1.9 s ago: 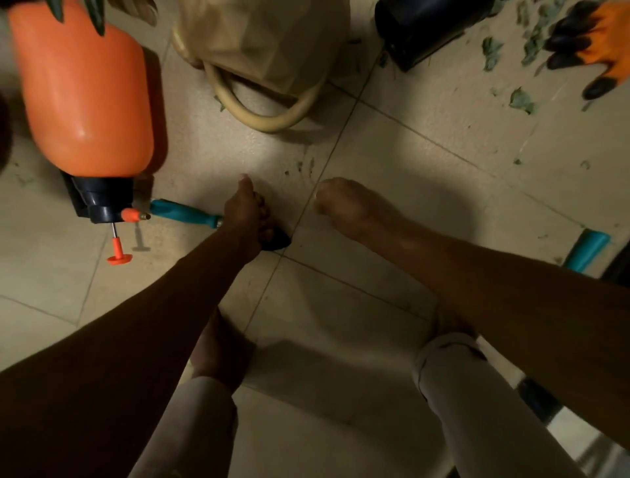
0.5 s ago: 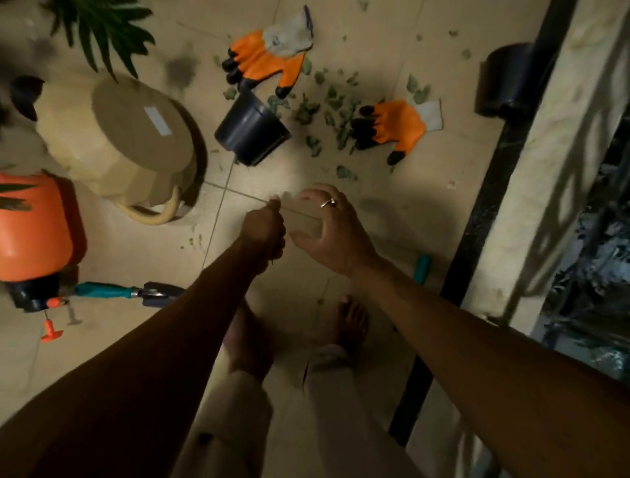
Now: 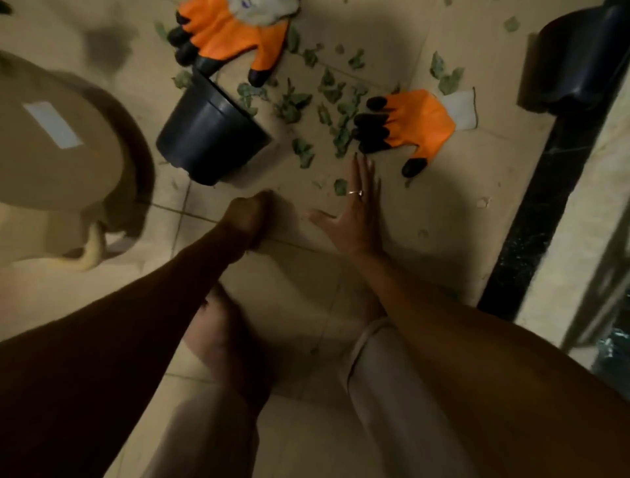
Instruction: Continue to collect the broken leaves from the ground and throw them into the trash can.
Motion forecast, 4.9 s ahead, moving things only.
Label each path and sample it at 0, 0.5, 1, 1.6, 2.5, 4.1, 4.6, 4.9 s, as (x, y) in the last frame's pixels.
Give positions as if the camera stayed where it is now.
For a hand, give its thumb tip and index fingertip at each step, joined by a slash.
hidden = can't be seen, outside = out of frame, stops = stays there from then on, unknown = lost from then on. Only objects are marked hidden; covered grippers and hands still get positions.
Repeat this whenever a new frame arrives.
orange glove with grey cuff: (417, 123) (417, 91) (425, 72) stops
bunch of broken green leaves: (320, 113) (292, 103) (274, 123) (315, 121) (307, 108) hidden hidden hidden
left hand: (267, 188)/(270, 209) (269, 187)/(272, 217) (268, 187)/(271, 216) (304, 132)/(336, 125) (291, 107)/(328, 108) (287, 79)/(316, 111) (269, 75)/(307, 119) (270, 115)/(289, 144)
right hand: (306, 211)/(356, 161) (284, 140)/(309, 52) (286, 123)/(279, 114) (337, 81)/(316, 106) (323, 71)/(316, 86) (314, 101)/(302, 95) (308, 129)/(301, 113) (307, 151)/(307, 125)

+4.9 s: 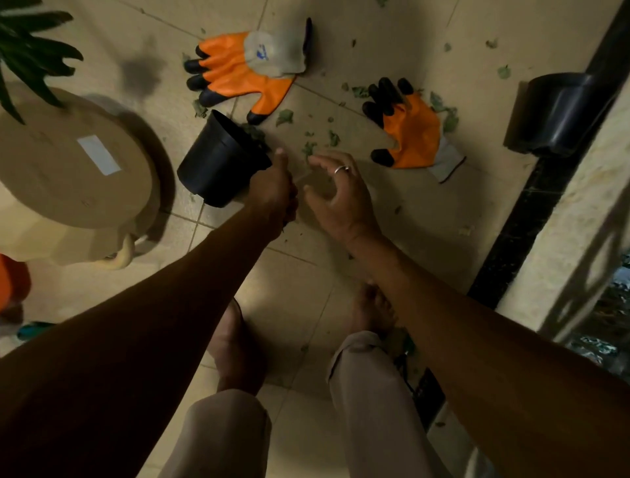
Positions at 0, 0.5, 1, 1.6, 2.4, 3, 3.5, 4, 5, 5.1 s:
small black plastic pot: (220, 160) (210, 161) (339, 48) outside (421, 12) stops
orange glove with purple-edged cuff: (248, 67) (248, 67) (248, 67) (248, 67) (214, 12) (286, 6) stops
bunch of broken green leaves: hidden hidden (271, 198) (286, 200) (249, 184) (227, 196) hidden hidden hidden hidden
left hand: (278, 151)/(292, 178) (258, 188)/(271, 208) (262, 148)/(261, 173) (281, 156)/(284, 178) (239, 143)/(251, 166) (214, 154)/(224, 173) (210, 208)/(213, 230) (209, 219)/(203, 247) (212, 205)/(223, 224) (206, 205)/(224, 223)
right hand: (307, 186)/(309, 162) (226, 169)/(235, 153) (327, 100)/(326, 91) (387, 58)/(395, 0) (235, 1)/(231, 3) (209, 19)/(201, 1) (222, 182)/(211, 181) (161, 163)/(178, 168) (369, 144)/(387, 105) (364, 140)/(379, 89)

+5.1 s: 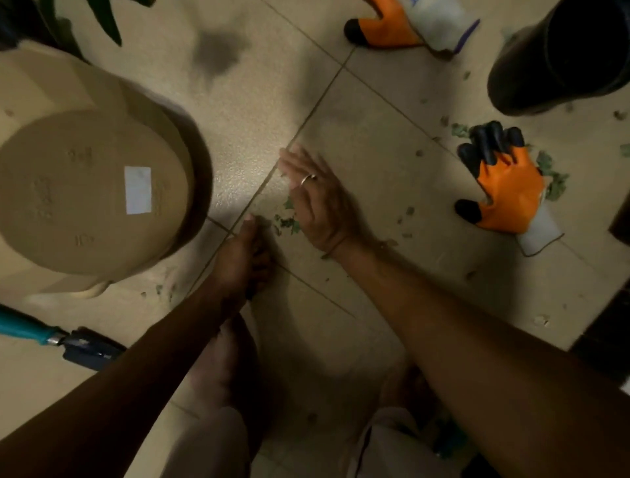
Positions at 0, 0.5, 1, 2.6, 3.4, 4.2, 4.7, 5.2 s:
bunch of broken green leaves: hidden hidden hidden (272, 244) (259, 281) hidden hidden hidden
left hand: (249, 214)/(264, 241) (242, 216)/(250, 251) (236, 218)/(245, 252) (250, 230)/(266, 245) (254, 216)/(272, 235) (220, 237)/(225, 254) (221, 235)/(223, 254) (218, 234)/(219, 255)
right hand: (455, 185)/(485, 132) (447, 196)/(474, 160) (446, 191)/(470, 153) (281, 230)/(281, 215) (255, 248)/(240, 236) (290, 287)/(312, 200) (243, 247)/(223, 187) (291, 222)/(283, 218)

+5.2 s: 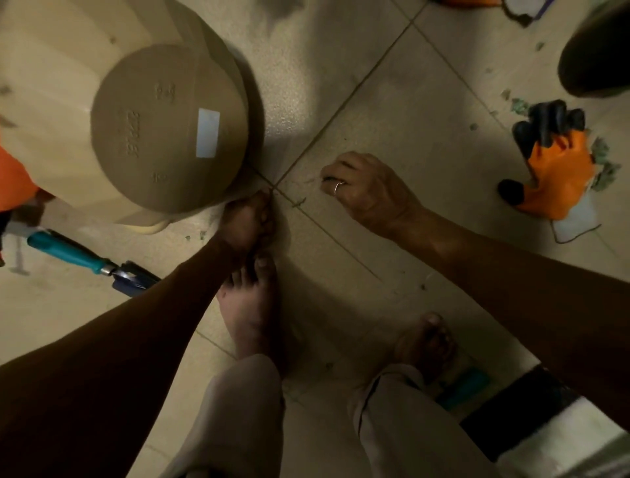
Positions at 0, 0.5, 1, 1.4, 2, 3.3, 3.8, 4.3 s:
left hand: (264, 188)/(265, 208) (267, 189)/(265, 210) (303, 180)/(326, 199) (300, 177)/(323, 197) (257, 188)/(257, 217) (134, 286)/(170, 309) (137, 297)/(175, 322) (139, 300)/(179, 325)
right hand: (336, 184)/(328, 179) (397, 188)/(402, 189) (301, 214)/(301, 202) (306, 215)/(304, 212) (298, 187)/(313, 152) (186, 269)/(177, 243) (181, 290)/(165, 272) (221, 276)/(231, 241)

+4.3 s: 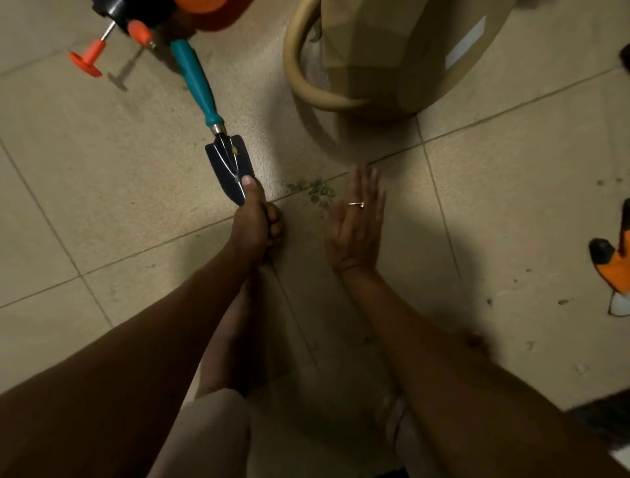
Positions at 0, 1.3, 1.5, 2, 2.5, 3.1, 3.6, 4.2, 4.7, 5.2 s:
bunch of broken green leaves: hidden hidden hidden (274, 259) (307, 251) hidden hidden hidden hidden hidden
left hand: (246, 176)/(273, 221) (237, 187)/(266, 232) (240, 187)/(267, 230) (254, 199)/(283, 241) (294, 184)/(330, 222) (270, 205)/(277, 217) (277, 199)/(269, 242) (275, 198)/(269, 242) (262, 191)/(266, 237) (232, 199)/(247, 246)
right hand: (340, 195)/(356, 170) (294, 227)/(276, 179) (299, 206)/(281, 184) (315, 221)/(312, 225) (310, 234)/(307, 228) (309, 249)/(328, 194) (268, 192)/(278, 124) (325, 189)/(318, 152) (282, 202)/(288, 169) (290, 222)/(278, 198)

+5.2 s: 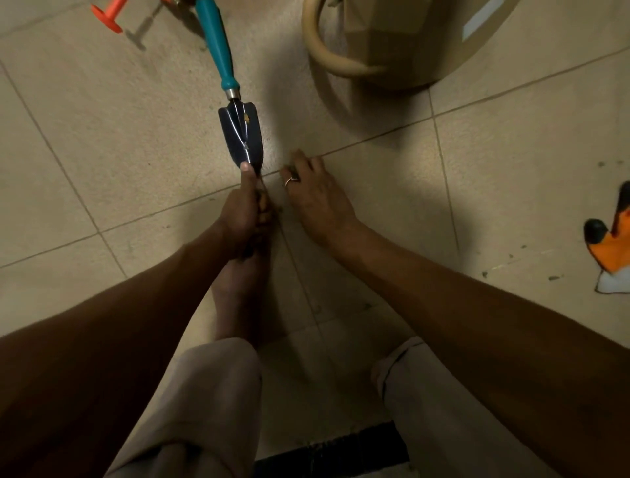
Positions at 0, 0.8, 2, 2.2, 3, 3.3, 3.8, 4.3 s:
left hand: (247, 162)/(261, 209) (269, 174)/(289, 220) (497, 249)/(465, 280) (470, 251)/(438, 285) (447, 242)/(415, 274) (409, 250)/(385, 277) (413, 268)/(390, 304) (502, 276)/(472, 315)
right hand: (301, 189)/(289, 165) (332, 217)/(325, 209) (499, 293)/(502, 282) (501, 278)/(495, 277) (435, 292)/(424, 282) (367, 320)/(374, 299) (410, 293)/(407, 293) (481, 310)/(471, 303)

